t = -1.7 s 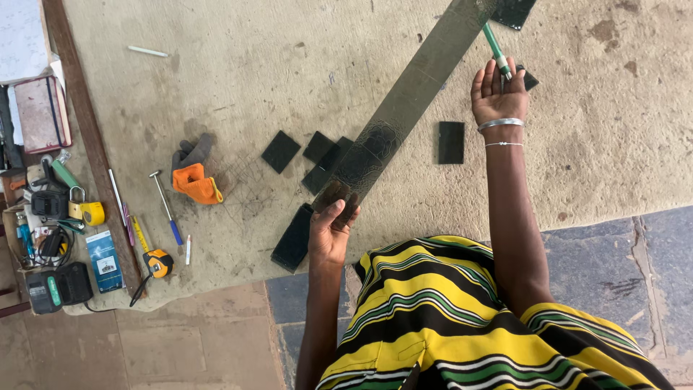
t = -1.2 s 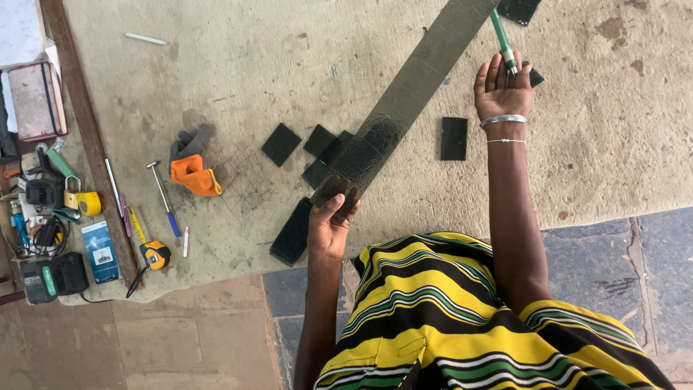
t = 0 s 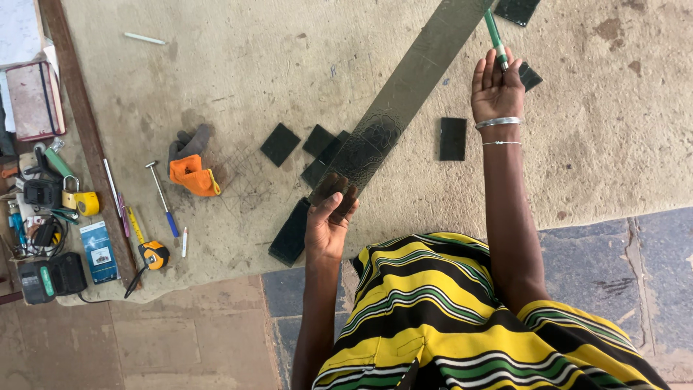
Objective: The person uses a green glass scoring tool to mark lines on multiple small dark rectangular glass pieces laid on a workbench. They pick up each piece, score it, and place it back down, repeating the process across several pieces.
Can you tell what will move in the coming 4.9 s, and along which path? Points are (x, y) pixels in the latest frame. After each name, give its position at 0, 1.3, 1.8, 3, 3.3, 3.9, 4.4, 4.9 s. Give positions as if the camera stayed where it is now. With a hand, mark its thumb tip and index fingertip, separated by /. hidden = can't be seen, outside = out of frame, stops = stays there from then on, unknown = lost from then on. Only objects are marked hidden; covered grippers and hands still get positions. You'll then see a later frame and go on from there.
green glass scoring tool: (495, 37) (504, 6) outside (489, 33) (491, 17) (489, 28) (488, 25) (489, 20)
long dark textured glass strip: (404, 91) (404, 84) (405, 74) (409, 85) (399, 83) stops
left hand: (339, 198)/(332, 181) (327, 213)/(321, 194) (326, 213)/(320, 198) (334, 206)/(329, 190) stops
right hand: (524, 60)/(508, 47) (533, 53)/(518, 27) (536, 51)/(522, 24) (521, 63)/(503, 47) (521, 59)/(506, 44) (517, 64)/(503, 47) (512, 60)/(499, 46) (509, 63)/(500, 48)

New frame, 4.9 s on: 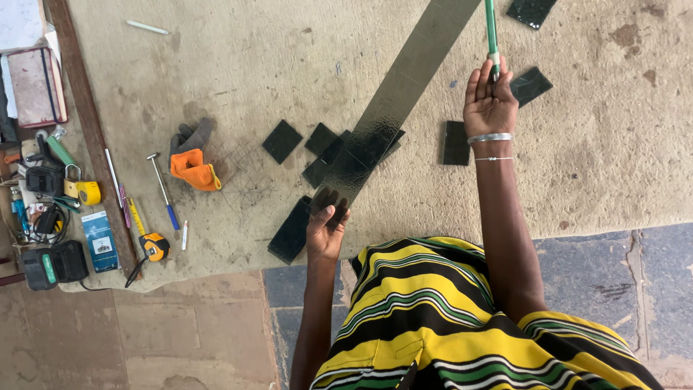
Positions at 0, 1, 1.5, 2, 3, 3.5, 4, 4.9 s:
green glass scoring tool: (492, 32) (472, 55) (464, 65) (468, 51) (458, 62) (458, 62) (456, 61) (440, 74)
long dark textured glass strip: (397, 94) (391, 99) (385, 99) (385, 100) (381, 104) (383, 102) (371, 103) (366, 110)
left hand: (332, 209)/(325, 192) (334, 203)/(328, 186) (335, 201)/(330, 186) (335, 201)/(329, 185) (335, 201)/(328, 185) (335, 201)/(329, 186) (330, 197)/(324, 180) (332, 195)/(327, 179)
right hand: (510, 76)/(502, 60) (492, 87)/(488, 77) (505, 86)/(492, 80) (508, 79)/(490, 70) (496, 81)/(482, 78) (495, 79)/(482, 77) (494, 83)/(485, 80) (480, 91)/(467, 87)

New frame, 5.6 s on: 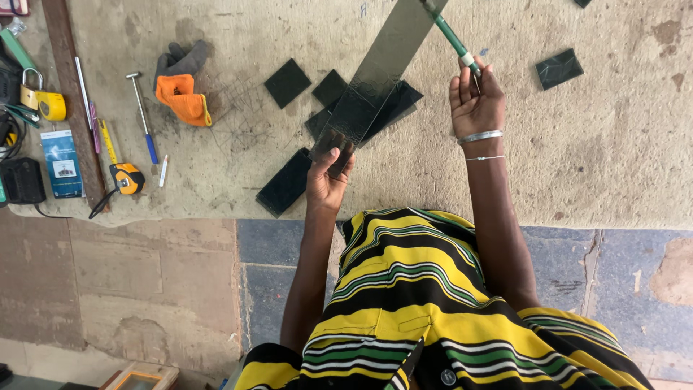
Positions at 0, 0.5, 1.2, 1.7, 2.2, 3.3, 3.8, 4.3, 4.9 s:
green glass scoring tool: (452, 38) (451, 40) (446, 47) (440, 54) (438, 51) (436, 51) (433, 75) (451, 70) (432, 70)
long dark textured glass strip: (379, 74) (377, 75) (370, 77) (367, 83) (359, 83) (358, 84) (357, 85) (360, 84) (363, 86)
left hand: (336, 152)/(331, 136) (337, 149)/(333, 136) (335, 148)/(330, 134) (336, 147)/(333, 135) (332, 142)/(328, 130) (335, 135)/(333, 123) (334, 133)/(330, 121) (337, 131)/(334, 120) (340, 132)/(338, 120)
right hand: (494, 68)/(478, 60) (494, 68)/(481, 60) (489, 70)/(471, 63) (483, 71)/(464, 66) (480, 73)/(463, 67) (484, 75)/(468, 66) (471, 87)/(462, 78) (497, 79)/(495, 62) (478, 82)/(464, 74)

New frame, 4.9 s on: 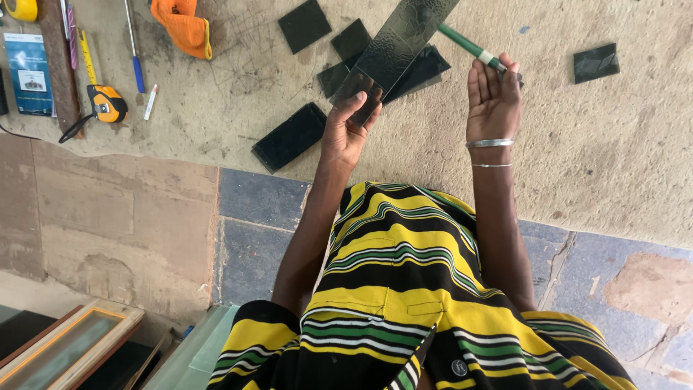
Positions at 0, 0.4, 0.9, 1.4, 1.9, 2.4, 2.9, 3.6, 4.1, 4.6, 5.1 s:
green glass scoring tool: (470, 47) (472, 47) (471, 49) (476, 45) (477, 43) (474, 48) (478, 40) (478, 42) (474, 42) (463, 57) (460, 56)
left hand: (361, 98)/(359, 84) (361, 96)/(359, 81) (365, 96)/(362, 79) (367, 93)/(364, 75) (367, 92)/(364, 74) (369, 91)/(364, 74) (368, 90)/(364, 73) (367, 89)/(363, 72) (366, 89)/(364, 71) (365, 84)/(362, 70) (372, 80)/(367, 65)
right hand: (516, 70)/(502, 57) (520, 73)/(504, 62) (515, 71)/(499, 61) (515, 73)/(499, 62) (517, 72)/(501, 62) (520, 72)/(504, 62) (516, 71)/(504, 62) (522, 71)/(507, 60) (516, 70)/(503, 59) (509, 73)/(496, 64) (507, 71)/(486, 62)

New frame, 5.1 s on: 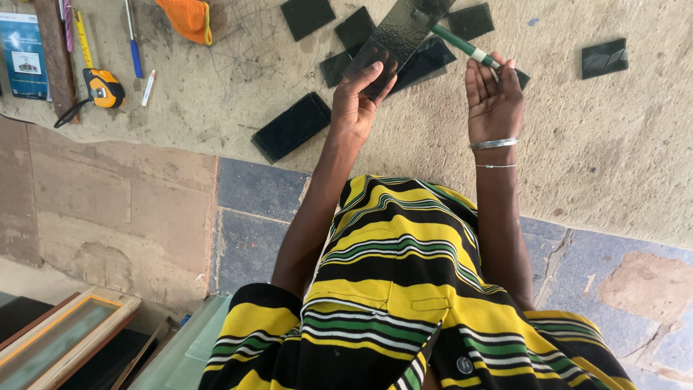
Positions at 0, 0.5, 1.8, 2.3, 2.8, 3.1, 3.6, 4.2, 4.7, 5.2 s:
green glass scoring tool: (468, 48) (467, 51) (448, 57) (446, 59) (446, 50) (447, 57) (487, 49) (558, 91) (577, 121) (545, 128)
long dark textured glass strip: (401, 34) (400, 31) (389, 30) (390, 29) (388, 41) (388, 41) (391, 42) (396, 24) stops
dark rectangular glass piece: hidden hidden hidden hidden hidden hidden hidden (417, 72) (417, 72) (401, 79)
left hand: (378, 69)/(373, 54) (378, 67)/(374, 50) (375, 56)/(376, 44) (379, 48)/(384, 43) (385, 49)/(384, 46) (385, 45)/(384, 39) (390, 48)/(378, 32) (379, 77)/(360, 41) (402, 90)/(382, 44) (382, 96)/(369, 55)
right hand: (516, 65)/(494, 55) (511, 66)/(496, 57) (503, 73)/(484, 67) (498, 72)/(481, 69) (496, 73)/(482, 70) (497, 75)/(482, 71) (538, 83)/(523, 78) (598, 132)/(585, 126) (587, 166)/(579, 157) (553, 169)/(549, 161)

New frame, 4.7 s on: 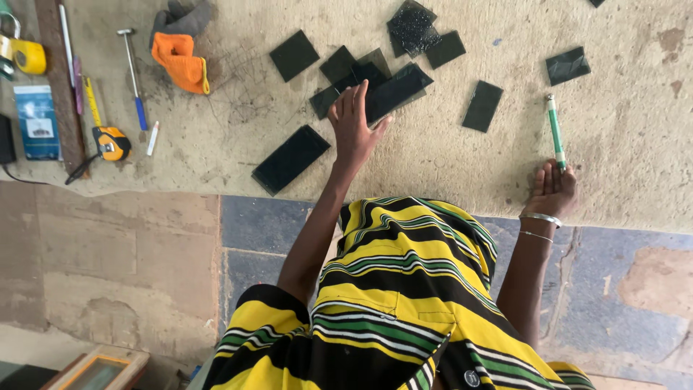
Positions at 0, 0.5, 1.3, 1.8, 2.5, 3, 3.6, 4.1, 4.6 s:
green glass scoring tool: (556, 132) (526, 141) (540, 145) (553, 141) (564, 111) (487, 119) (511, 107) (514, 111) (488, 118)
dark rectangular glass piece: (397, 102) (384, 111) (400, 100) (426, 130) (426, 123) (427, 116) stops
left hand: (387, 120)/(364, 83) (370, 127)/(354, 93) (386, 126)/(373, 79) (421, 152)/(409, 101) (421, 149)/(407, 110) (422, 145)/(403, 112) (420, 140)/(410, 117) (423, 141)/(425, 116) (425, 144)/(414, 115)
right hand: (573, 173)/(564, 165) (541, 178)/(536, 171) (552, 184)/(545, 176) (569, 177)/(560, 172) (564, 127)/(545, 139) (457, 119)/(456, 108) (490, 94)/(486, 90) (501, 96)/(492, 94) (452, 114)/(465, 107)

